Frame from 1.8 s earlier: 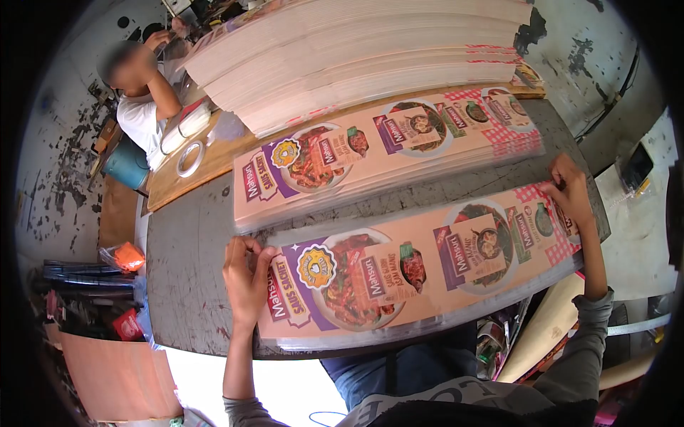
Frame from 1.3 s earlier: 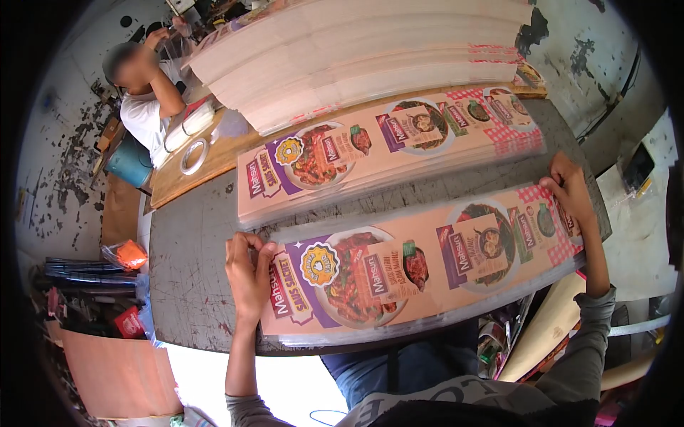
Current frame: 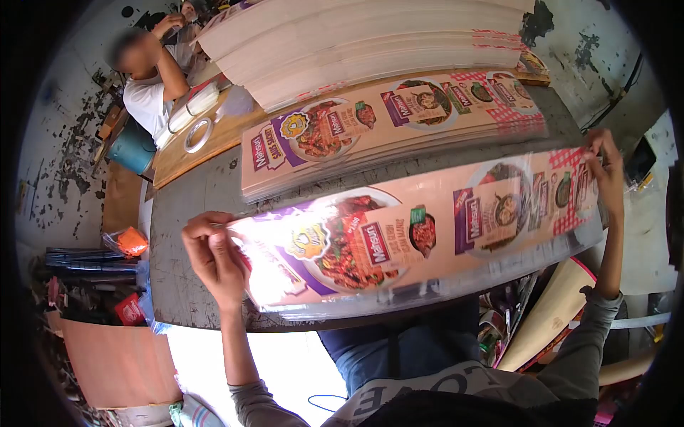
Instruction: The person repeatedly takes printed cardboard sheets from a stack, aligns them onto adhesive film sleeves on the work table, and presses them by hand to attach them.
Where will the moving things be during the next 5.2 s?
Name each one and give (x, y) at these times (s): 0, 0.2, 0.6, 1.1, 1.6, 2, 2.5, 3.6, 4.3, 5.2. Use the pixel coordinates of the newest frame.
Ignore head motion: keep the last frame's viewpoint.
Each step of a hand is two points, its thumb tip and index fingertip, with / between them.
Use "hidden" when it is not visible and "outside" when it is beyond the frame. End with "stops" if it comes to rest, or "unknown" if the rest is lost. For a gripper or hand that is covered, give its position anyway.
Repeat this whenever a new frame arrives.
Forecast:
printed cardboard sheet in clear sleeve: (430, 233) (425, 215) (426, 218) (427, 247) (429, 249) (432, 247) (431, 251) (408, 179) (380, 114) (380, 114)
clear plastic film sleeve: (449, 288) (449, 288) (449, 288) (449, 288) (449, 288) (449, 288) (449, 288) (449, 288) (449, 288) (413, 241)
left hand: (216, 230)/(216, 230) (197, 233)/(194, 231) (236, 213)/(233, 206) (253, 216)/(260, 225) (323, 235)/(313, 215) (348, 218)/(341, 210) (337, 217)/(330, 200) (204, 241)/(206, 228) (346, 237)/(335, 207) (305, 219)/(310, 217)
right hand: (583, 156)/(595, 154) (598, 146)/(609, 149) (589, 145)/(594, 147) (557, 149)/(564, 156) (519, 173)/(530, 166) (460, 201)/(466, 185) (456, 193)/(460, 186) (594, 158)/(591, 144) (479, 74)/(474, 49) outside

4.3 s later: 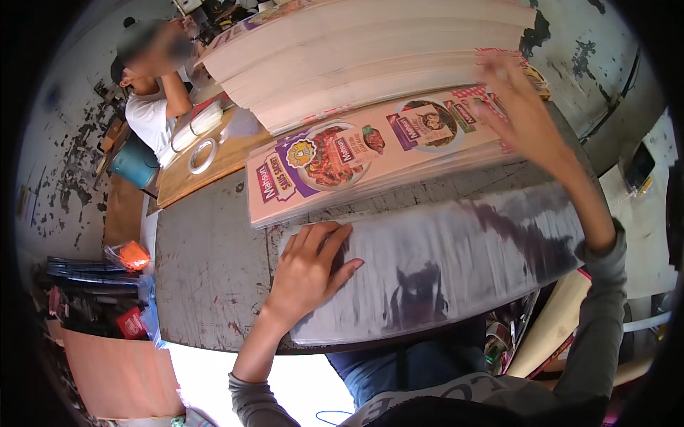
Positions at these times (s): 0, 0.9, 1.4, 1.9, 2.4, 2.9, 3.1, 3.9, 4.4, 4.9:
printed cardboard sheet: hidden (345, 1) (352, 1) outside (432, 231) (351, 116) (223, 138) (445, 197) stops
clear plastic film sleeve: (438, 267) (423, 267) (426, 274) (429, 277) (424, 309) (442, 274) (438, 280) (441, 283) (426, 285) (428, 286)
left hand: (357, 264)/(345, 236) (316, 247)/(321, 246) (342, 274)/(328, 278) (338, 271)/(327, 274) (329, 272)/(333, 264) (328, 273)/(328, 272) (330, 275)/(325, 275) (290, 245)/(281, 240) (281, 257)/(270, 225) (280, 256)/(270, 234)
right hand: (486, 100)/(480, 74) (428, 1)/outside outside (469, 18)/outside (525, 279)/(525, 243) (414, 85)/(426, 57) (258, 109)/(290, 87) (501, 177)/(509, 159) (501, 180)/(511, 160) (501, 177)/(507, 153)

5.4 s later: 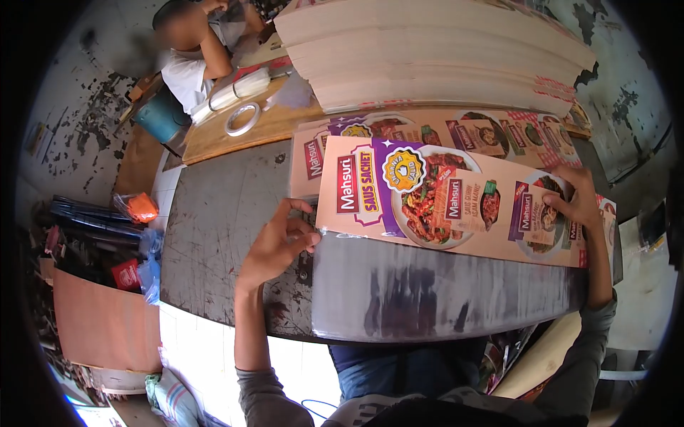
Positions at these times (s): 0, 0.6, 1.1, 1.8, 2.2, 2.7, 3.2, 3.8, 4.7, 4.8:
printed cardboard sheet: (489, 206) (494, 209) (495, 214) (494, 211) (485, 230) (486, 238) (482, 246) (469, 263) (472, 273) (474, 275)
clear plastic film sleeve: (460, 292) (460, 295) (466, 297) (462, 294) (467, 282) (474, 280) (474, 277) (469, 271) (472, 273) (474, 275)
left hand: (317, 236)/(308, 212) (316, 234)/(306, 211) (315, 236)/(314, 213) (318, 239)/(319, 230) (314, 236)/(315, 229) (359, 248)/(361, 206) (381, 259)/(367, 202) (345, 238)/(330, 221) (349, 232)/(343, 229) (353, 233)/(341, 232)
right hand: (544, 200)/(553, 182) (556, 202)/(566, 181) (556, 198)/(562, 187) (557, 196)/(564, 188) (540, 208)/(548, 196) (548, 263)/(552, 201) (545, 264)/(560, 203) (545, 244)/(553, 205) (550, 240)/(565, 215) (551, 237)/(566, 216)

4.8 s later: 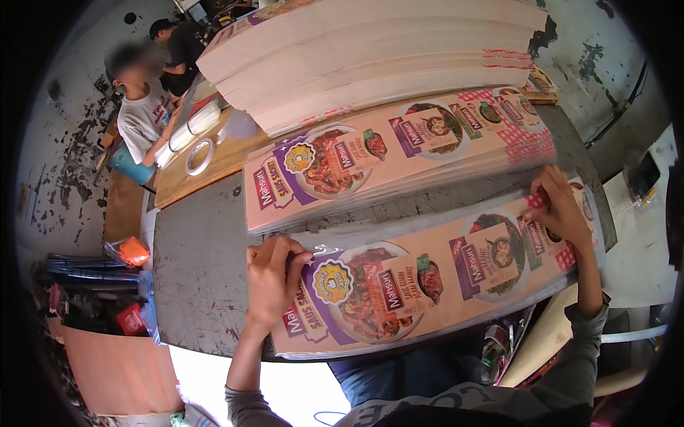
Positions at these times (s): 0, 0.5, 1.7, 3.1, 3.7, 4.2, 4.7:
printed cardboard sheet: (438, 278) (438, 277) (434, 281) (453, 273) (432, 266) (379, 132) (386, 137)
clear plastic film sleeve: (438, 278) (438, 277) (434, 281) (453, 273) (432, 266) (379, 132) (386, 137)
left hand: (308, 256)/(295, 257) (292, 266)/(276, 265) (268, 292)/(253, 275) (233, 318)/(236, 282) (202, 265)/(211, 254) (187, 161)/(176, 149) (274, 228)/(243, 166)
right hand: (525, 219)/(539, 194) (533, 202)/(543, 193) (546, 190)/(552, 188) (537, 222)/(537, 203) (546, 193)/(550, 186) (539, 84)/(540, 69) (541, 163)/(531, 110)

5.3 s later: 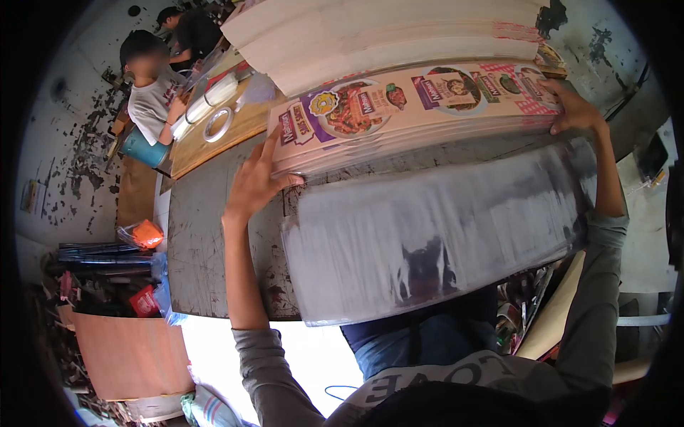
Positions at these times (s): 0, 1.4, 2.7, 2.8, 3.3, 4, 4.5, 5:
printed cardboard sheet: hidden hidden hidden hidden hidden (409, 17) (455, 107) (450, 114)
left hand: (302, 184)/(278, 125) (384, 214)/(375, 186) (379, 209)/(378, 190) (380, 210)/(377, 190) (383, 211)/(380, 189) (377, 213)/(377, 189) (266, 166)/(281, 140) (270, 163)/(283, 143)
right hand: (557, 133)/(538, 82) outside outside outside outside (468, 36)/(458, 32) (505, 138)/(502, 140) (482, 145)/(485, 90)

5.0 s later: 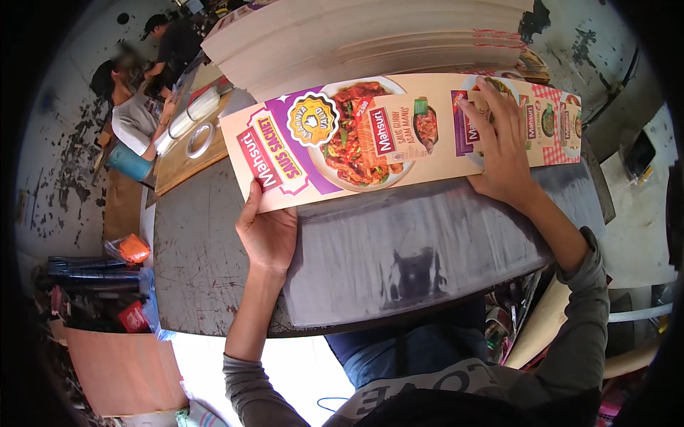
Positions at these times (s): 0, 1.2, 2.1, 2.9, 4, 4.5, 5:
printed cardboard sheet: (427, 128) (424, 128) (415, 133) (414, 134) (422, 137) (424, 133) (379, 87)
right hand: (462, 157)/(464, 102) (470, 156)/(455, 121) (466, 163)/(447, 128) (457, 166)/(445, 130) (456, 178)/(453, 128) (483, 116)/(507, 78) (453, 56)/(472, 35)

